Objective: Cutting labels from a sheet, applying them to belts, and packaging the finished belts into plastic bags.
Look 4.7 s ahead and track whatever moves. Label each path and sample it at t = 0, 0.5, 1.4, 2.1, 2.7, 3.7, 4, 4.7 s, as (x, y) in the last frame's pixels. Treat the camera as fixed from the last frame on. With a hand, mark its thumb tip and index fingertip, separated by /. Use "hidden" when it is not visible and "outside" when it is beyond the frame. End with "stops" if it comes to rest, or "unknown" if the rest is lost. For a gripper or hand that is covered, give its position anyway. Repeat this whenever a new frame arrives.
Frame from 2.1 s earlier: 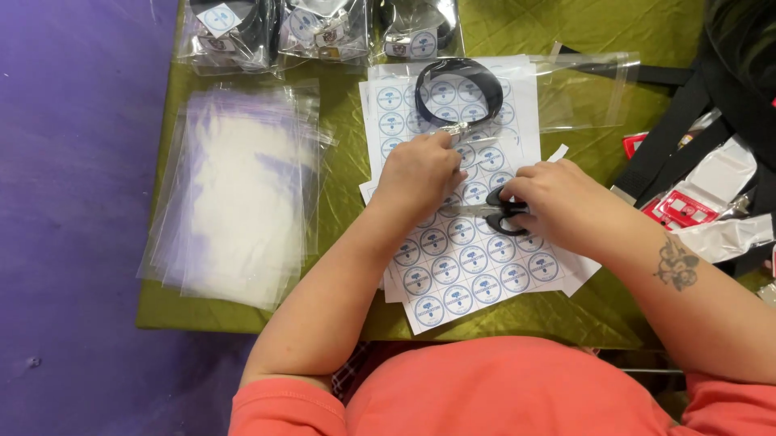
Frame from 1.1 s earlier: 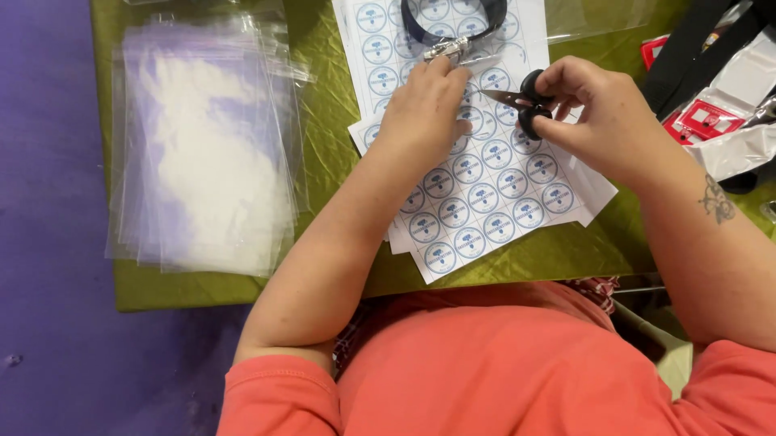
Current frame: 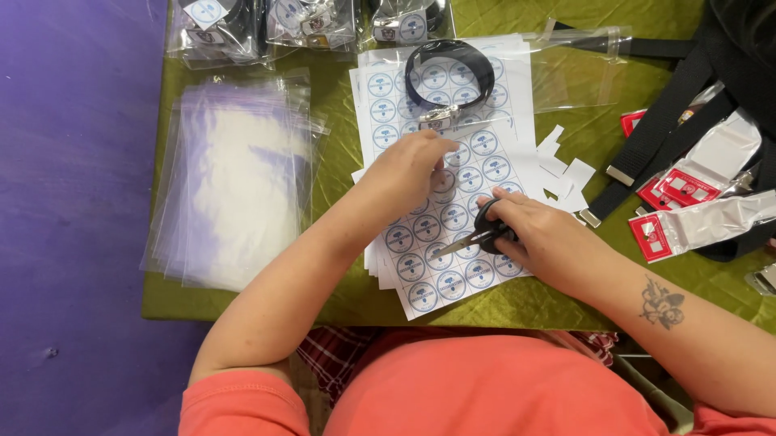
black-handled scissors: (478, 236) (550, 111) (476, 174) (477, 178) (475, 173) stops
small square logo label: hidden (471, 111) (418, 118) (440, 132) stops
left hand: (439, 170)/(450, 154) (461, 121)/(458, 123) (427, 111)/(424, 118) (449, 129)/(446, 141) (457, 129)/(454, 139) (451, 130)/(448, 139) stops
right hand: (494, 245)/(490, 220) (506, 137)/(526, 121) (466, 205)/(462, 199) (465, 199)/(462, 199) (460, 195)/(459, 199) (456, 186)/(466, 195) stops

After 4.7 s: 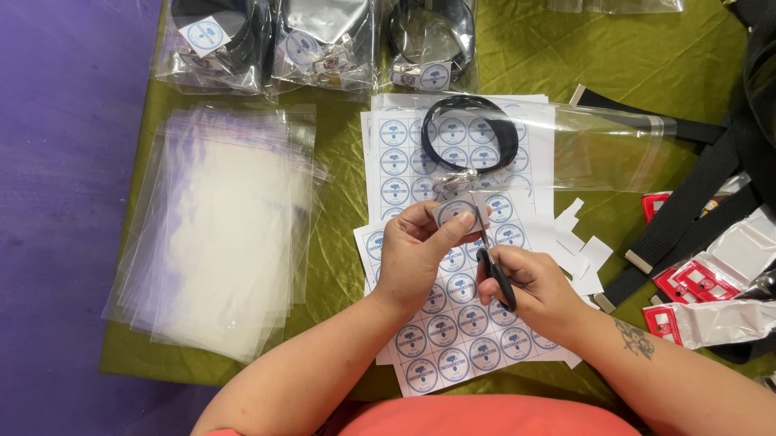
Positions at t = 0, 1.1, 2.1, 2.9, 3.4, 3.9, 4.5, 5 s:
black-handled scissors: (490, 256) (486, 260) (487, 258) (488, 258) (490, 257) (491, 250) (491, 285) (491, 295)
small square logo label: (458, 216) (455, 220) (456, 224) (461, 225) (461, 225) (407, 193) (471, 239) (493, 282)
left hand: (475, 217)/(468, 223) (467, 208)/(458, 213) (472, 214)/(462, 220) (478, 214)/(470, 219) (481, 217)/(470, 220) (423, 179)/(412, 189) (497, 239)/(484, 237) (523, 290)/(519, 286)
right hand: (473, 279)/(479, 285) (471, 286)/(479, 288) (470, 282)/(481, 287) (472, 282)/(480, 288) (474, 280)/(481, 287) (478, 275)/(489, 260) (509, 300)/(508, 284) (525, 288)/(520, 271)

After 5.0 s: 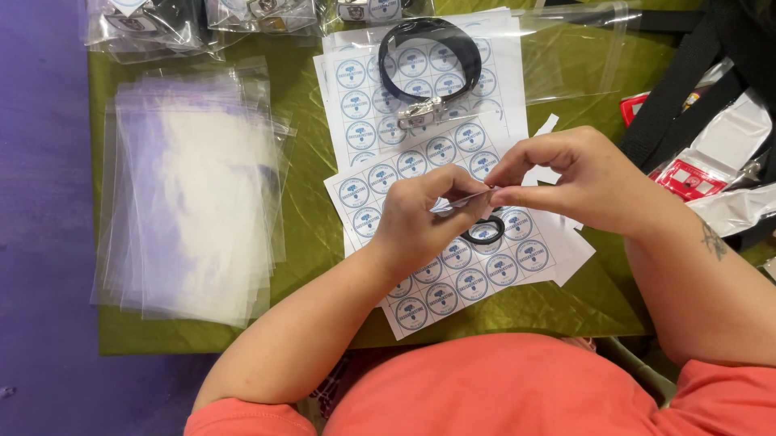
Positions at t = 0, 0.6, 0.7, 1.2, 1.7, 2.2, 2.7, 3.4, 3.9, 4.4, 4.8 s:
small square logo label: (461, 201) (452, 183) (453, 182) (459, 192) (449, 175) (468, 164) (467, 162) (473, 159) (665, 40) (591, 69) (519, 88)
white paper offcut strip: (489, 194) (572, 176) (574, 178) (575, 175) (558, 163) hidden hidden hidden hidden hidden hidden
left hand: (491, 203)/(487, 200) (475, 179)/(477, 175) (476, 180)/(477, 176) (482, 192)/(479, 189) (473, 173)/(466, 172) (455, 158)/(471, 159) (470, 165)/(471, 156) (464, 164)/(464, 164) (383, 111)/(371, 82) (385, 133)/(371, 81) (387, 135)/(377, 84)
right hand: (496, 204)/(490, 188) (581, 169)/(574, 170) (579, 171)/(571, 154) (577, 191)/(585, 173) (560, 165)/(547, 149) (487, 166)/(485, 169) (489, 177)/(484, 175) (498, 161)/(494, 159) (693, 35)/(703, 36) (612, 64)/(607, 67) (541, 83)/(531, 92)

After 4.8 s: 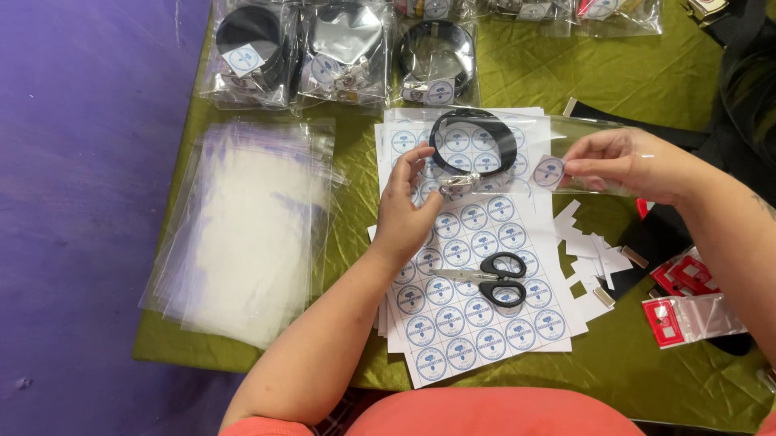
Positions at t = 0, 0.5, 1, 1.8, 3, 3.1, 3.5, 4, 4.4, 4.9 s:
small square logo label: (549, 172) (499, 164) (460, 181) (455, 181) hidden hidden hidden (479, 209) (511, 173) (518, 173)
clear plastic bag with coiled black belt: (486, 149) (483, 151) (479, 153) (480, 156) (481, 157) (479, 160) (485, 168) (476, 169) (483, 119) (482, 126)
left hand: (434, 195)/(433, 154) (452, 194)/(447, 162) (455, 196)/(447, 159) (463, 198)/(448, 155) (472, 212)/(454, 166) (479, 220)/(454, 172) (486, 182)/(463, 143) (481, 129)/(477, 128) (438, 71)/(444, 70) (446, 91)/(447, 94)
right hand: (569, 171)/(560, 177) (517, 164)/(519, 168) (483, 180)/(478, 180) (475, 183)/(471, 177) (655, 134)/(639, 127) (700, 130)/(694, 122) (559, 200)/(554, 204) (536, 177)/(535, 181) (567, 113)/(569, 115) (562, 106)/(565, 106)

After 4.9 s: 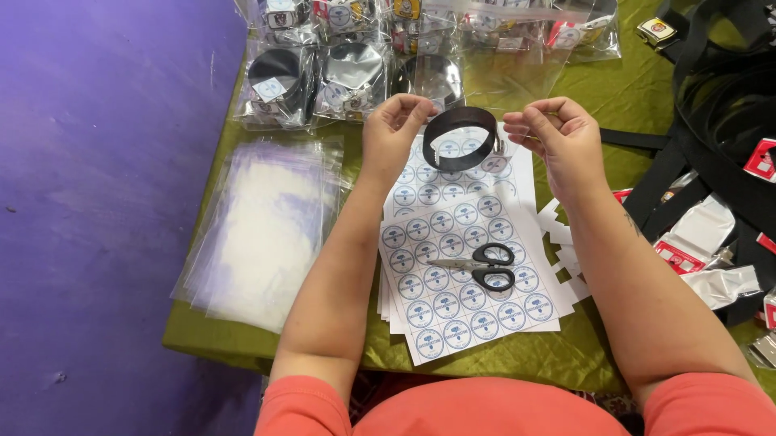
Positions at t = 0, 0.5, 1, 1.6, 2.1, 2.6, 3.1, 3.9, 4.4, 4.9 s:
small square logo label: (493, 161) hidden hidden hidden hidden (478, 154) (463, 168) (471, 149) outside outside
clear plastic bag with coiled black belt: (466, 131) (468, 128) (466, 129) (464, 137) (459, 148) (469, 110) (465, 131) (484, 112) outside outside
left hand: (432, 100)/(433, 104) (433, 98)/(432, 99) (428, 99)/(427, 109) (421, 112)/(416, 129) (418, 118)/(412, 140) (419, 95)/(415, 96) (431, 116)/(435, 121) (448, 123)/(445, 131) (432, 116)/(432, 117) (439, 115)/(438, 116)
right hand: (527, 108)/(531, 110) (529, 108)/(531, 108) (527, 110)/(528, 113) (528, 122)/(516, 106) (497, 139)/(516, 150) (508, 121)/(503, 116) (496, 129)/(487, 131) (503, 134)/(498, 131) outside outside

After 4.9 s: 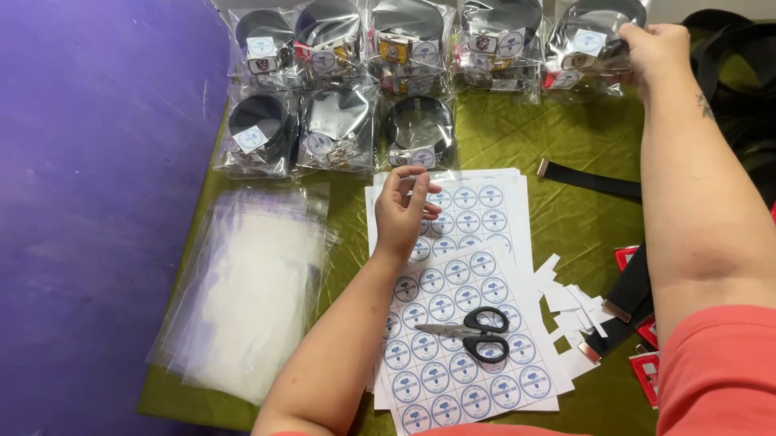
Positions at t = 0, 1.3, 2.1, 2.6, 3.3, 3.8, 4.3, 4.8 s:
small square logo label: (588, 42) (580, 60) stops
clear plastic bag with coiled black belt: (594, 39) (586, 102) stops
black webbing belt with metal tip: hidden hidden outside outside (626, 169) (484, 195) (485, 218) (489, 186)
left hand: (425, 178)/(425, 175) (435, 185)/(435, 184) (448, 195)/(448, 189) (444, 190)/(444, 185) (527, 260)/(537, 211) (490, 228)/(479, 223) (492, 270)/(469, 279) (488, 214)/(477, 238)
right hand: (617, 27)/(619, 38) (626, 41)/(633, 25) (751, 253)/(760, 230) outside (648, 180)/(675, 152) (513, 235)/(536, 170) (517, 248)/(535, 202) (505, 217)/(512, 201)

